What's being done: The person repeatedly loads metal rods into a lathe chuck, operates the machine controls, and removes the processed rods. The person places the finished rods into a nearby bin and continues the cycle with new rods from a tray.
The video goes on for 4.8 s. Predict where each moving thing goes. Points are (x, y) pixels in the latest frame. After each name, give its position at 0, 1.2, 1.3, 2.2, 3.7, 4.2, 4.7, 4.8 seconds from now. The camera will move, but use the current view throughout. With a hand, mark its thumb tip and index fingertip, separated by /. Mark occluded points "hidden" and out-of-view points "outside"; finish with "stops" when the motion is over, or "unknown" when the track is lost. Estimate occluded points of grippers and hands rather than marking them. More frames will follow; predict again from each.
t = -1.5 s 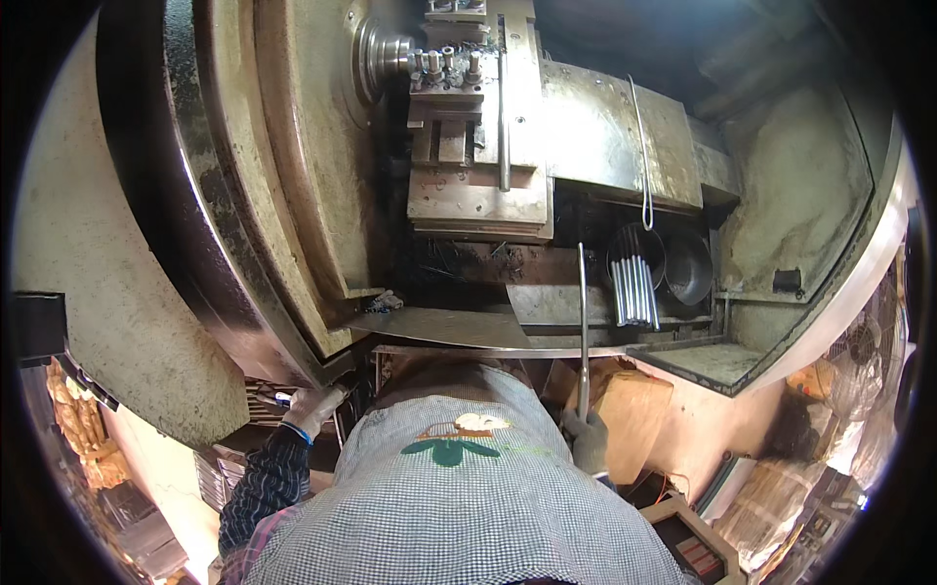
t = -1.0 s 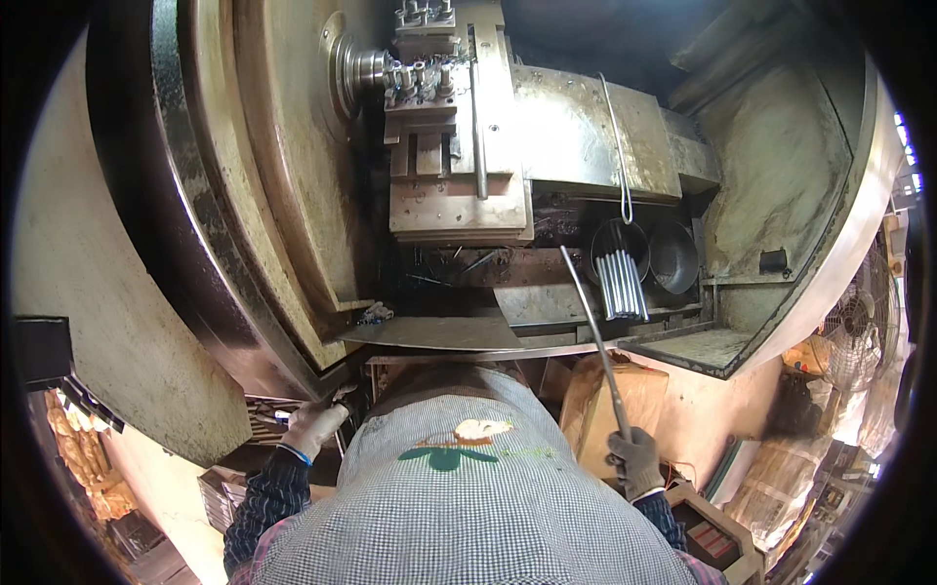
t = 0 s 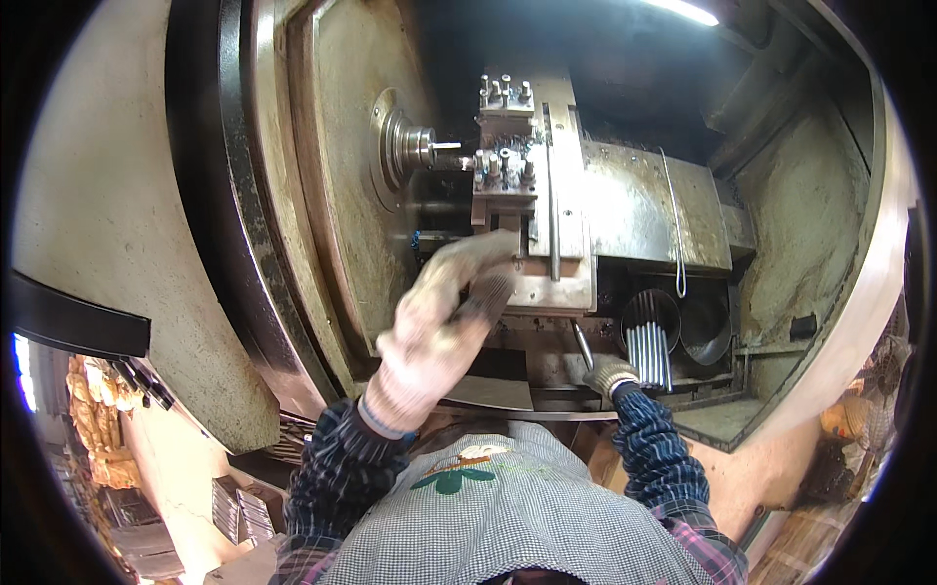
steel rod: (552, 190) (584, 247) (591, 250) (468, 147) (420, 148) hidden hidden hidden
steel rod: (447, 145) (679, 84) (603, 90) (166, 432) (184, 351) (355, 504) outside outside
left hand: (502, 286)/(506, 242) (627, 125)/(640, 56) (603, 148)/(570, 53) (165, 414)/(142, 394) (192, 374)/(166, 365) (374, 526)/(339, 505) outside outside
right hand: (587, 373)/(597, 366) (571, 254)/(558, 247) (587, 245)/(577, 242) (530, 160)/(522, 145) (436, 149)/(434, 99) (412, 452)/(372, 422) outside outside

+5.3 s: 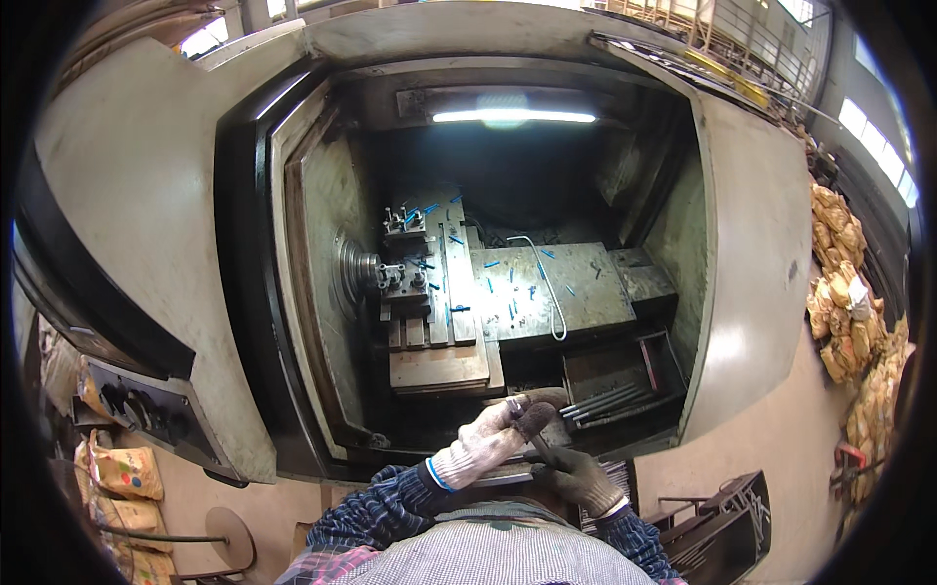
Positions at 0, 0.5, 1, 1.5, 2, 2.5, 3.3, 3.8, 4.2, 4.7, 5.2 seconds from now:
steel rod: (533, 434) (479, 358) (511, 338) (568, 392) (585, 423) (555, 361) (417, 266) (413, 270) (382, 267) stops
steel rod: (387, 273) (387, 273) (387, 273) (387, 273) (388, 273) (505, 269) hidden hidden hidden hidden hidden
left hand: (545, 418)/(557, 400) (495, 390)/(483, 380) (501, 366)/(495, 352) (424, 244)/(413, 233) (454, 269)/(451, 264) (535, 298)/(523, 261) (186, 442)/(157, 426) (194, 457)/(164, 457) (187, 441)/(152, 437) (190, 445)/(172, 437) (242, 446)/(226, 452)
right hand: (538, 471)/(531, 456) (502, 392)/(508, 407) (523, 366)/(522, 383) (580, 428)/(575, 438) (590, 459)/(585, 470) (569, 391)/(567, 401) (437, 270)/(446, 269) (430, 272)/(450, 262) (387, 297)/(395, 274) (389, 298)/(393, 276) (383, 286)/(390, 252)

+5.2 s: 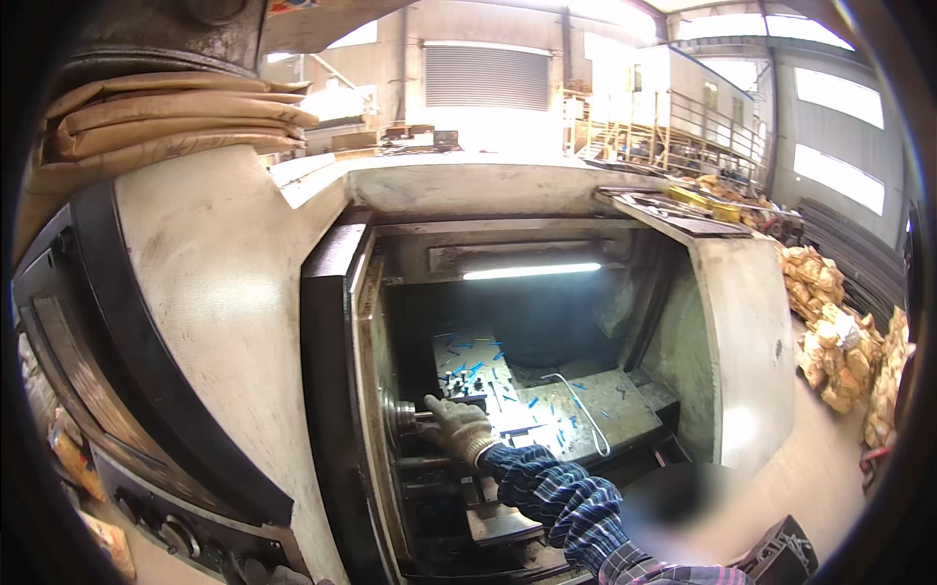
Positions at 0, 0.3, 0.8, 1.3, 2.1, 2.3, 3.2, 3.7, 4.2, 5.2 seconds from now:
left hand: (330, 577)/(302, 581) outside/(366, 579) (672, 550)/(684, 528) unknown
right hand: (426, 430)/(431, 398) (497, 491)/(499, 455) outside/(651, 580) unknown

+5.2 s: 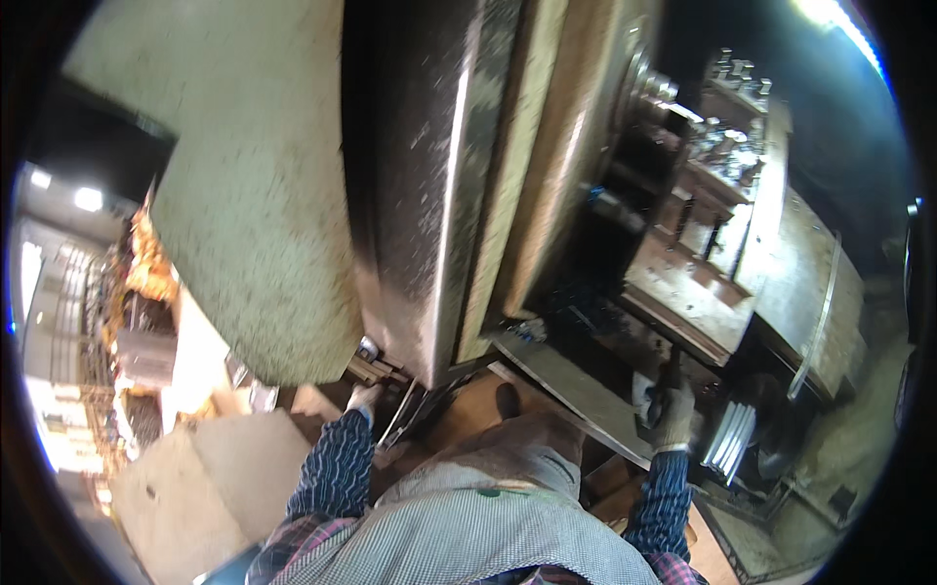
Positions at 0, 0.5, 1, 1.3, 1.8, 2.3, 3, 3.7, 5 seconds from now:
steel rod: (672, 373) (673, 383) (673, 394) (673, 400) (684, 414) stops
steel rod: hidden hidden hidden hidden (348, 378) (201, 363) (707, 468) (770, 460) (747, 473)
left hand: (384, 381)/(382, 380) (390, 373)/(390, 373) (391, 367)/(393, 366) (398, 371)/(402, 371) (359, 387)/(363, 385) (251, 404)/(232, 383) (595, 495)/(639, 457) (670, 467)/(713, 389) (786, 137)/(753, 95)
right hand: (662, 381)/(660, 372) (648, 355)/(657, 339) (652, 357)/(651, 353) (664, 431)/(659, 429) (687, 430)/(697, 427) (723, 391)/(729, 382) (653, 531)/(696, 466) (750, 505)/(759, 466) (757, 464)/(744, 461)

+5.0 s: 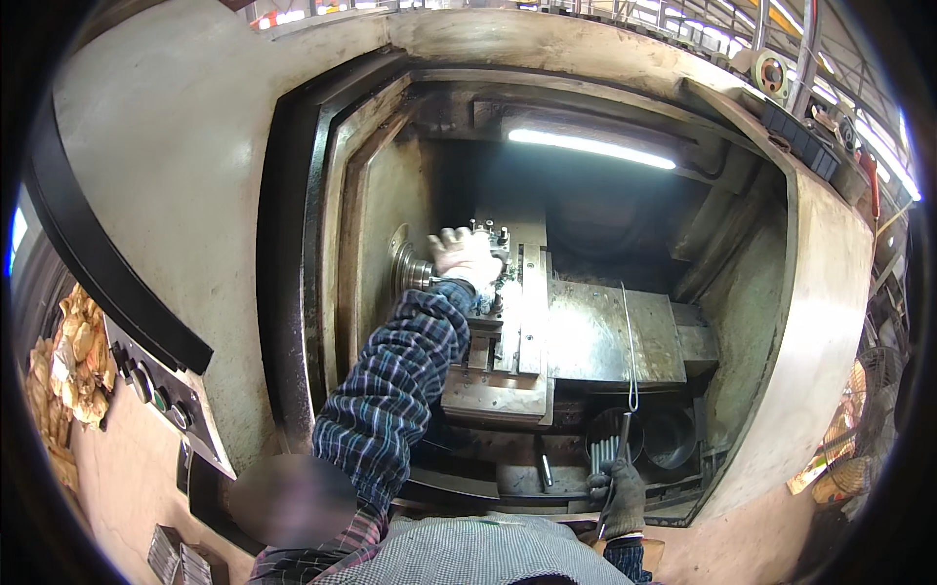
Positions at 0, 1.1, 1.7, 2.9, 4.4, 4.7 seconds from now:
steel rod: (438, 276) (484, 285) (472, 419) hidden outside hidden
steel rod: (616, 471) (601, 456) (517, 292) (476, 290) hidden hidden
left hand: (506, 258)/(479, 241) (531, 296)/(535, 288) (506, 444)/(513, 399) (159, 499)/(136, 486) outside unknown
right hand: (618, 461)/(607, 466) (606, 446)/(592, 452) (529, 302)/(529, 304) (511, 299)/(518, 297) (452, 460)/(424, 434) outside/(339, 570)

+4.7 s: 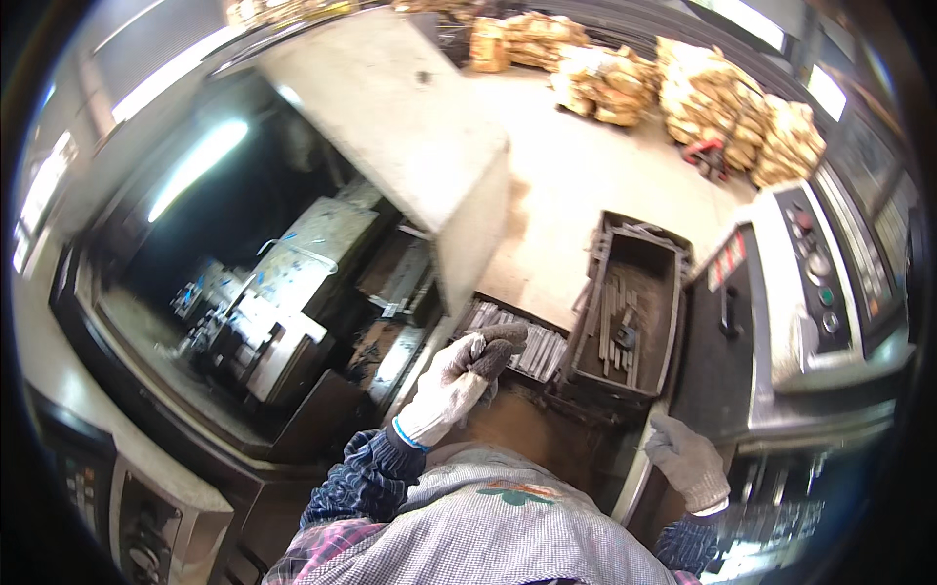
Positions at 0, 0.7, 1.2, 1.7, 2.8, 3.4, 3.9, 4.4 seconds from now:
steel rod: (480, 351) (362, 293) (358, 305) (324, 338) (410, 315) (397, 315) (267, 290) (218, 323)
steel rod: hidden (195, 327) (195, 327) (195, 327) hidden (215, 287) hidden hidden
left hand: (504, 347)/(516, 331) (363, 272)/(384, 259) (334, 277)/(349, 258) (302, 320)/(307, 309) (227, 336)/(225, 339) (268, 258)/(247, 240) (150, 435)/(115, 431) (183, 546)/(173, 569)
right hand: (650, 451)/(660, 420) (451, 324)/(446, 304) (399, 323)/(392, 324) (364, 337)/(358, 335) (442, 328)/(442, 323) (431, 323)/(428, 317) (289, 283)/(298, 286) (225, 310)/(232, 302)

